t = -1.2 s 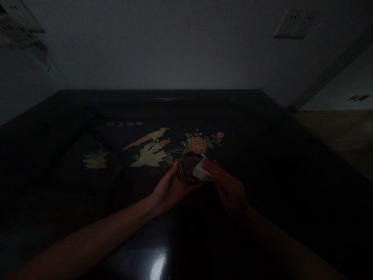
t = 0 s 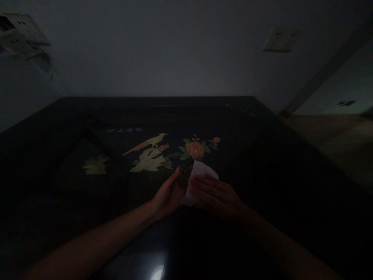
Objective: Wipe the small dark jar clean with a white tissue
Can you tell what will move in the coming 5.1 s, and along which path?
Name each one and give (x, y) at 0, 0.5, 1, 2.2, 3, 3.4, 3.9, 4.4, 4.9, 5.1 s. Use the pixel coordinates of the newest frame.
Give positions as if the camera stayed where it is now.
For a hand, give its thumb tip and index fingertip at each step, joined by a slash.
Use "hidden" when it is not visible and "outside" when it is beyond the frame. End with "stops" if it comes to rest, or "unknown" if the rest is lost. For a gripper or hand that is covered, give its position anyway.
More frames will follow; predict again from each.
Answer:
small dark jar: (187, 176) (192, 179) (196, 178) (216, 151) (231, 154) stops
white tissue: (199, 183) (204, 180) (217, 184) (234, 190) (234, 191) (236, 190) (239, 187) (240, 186) stops
left hand: (183, 167)/(197, 169) (184, 173)/(196, 170) (185, 171)/(194, 166) (228, 161)/(219, 137) (238, 166)/(235, 140) (237, 166)/(236, 141) (242, 171)/(245, 154) (234, 200)/(234, 176) (236, 202)/(235, 178) (236, 202)/(236, 177)
right hand: (198, 205)/(191, 191) (194, 204)/(198, 176) (221, 170)/(218, 155) (242, 177)/(233, 165) (241, 182)/(251, 188) (243, 180)/(246, 183) (245, 173)/(247, 178) (246, 173)/(249, 176) (248, 174)/(253, 177) (249, 168)/(254, 170)

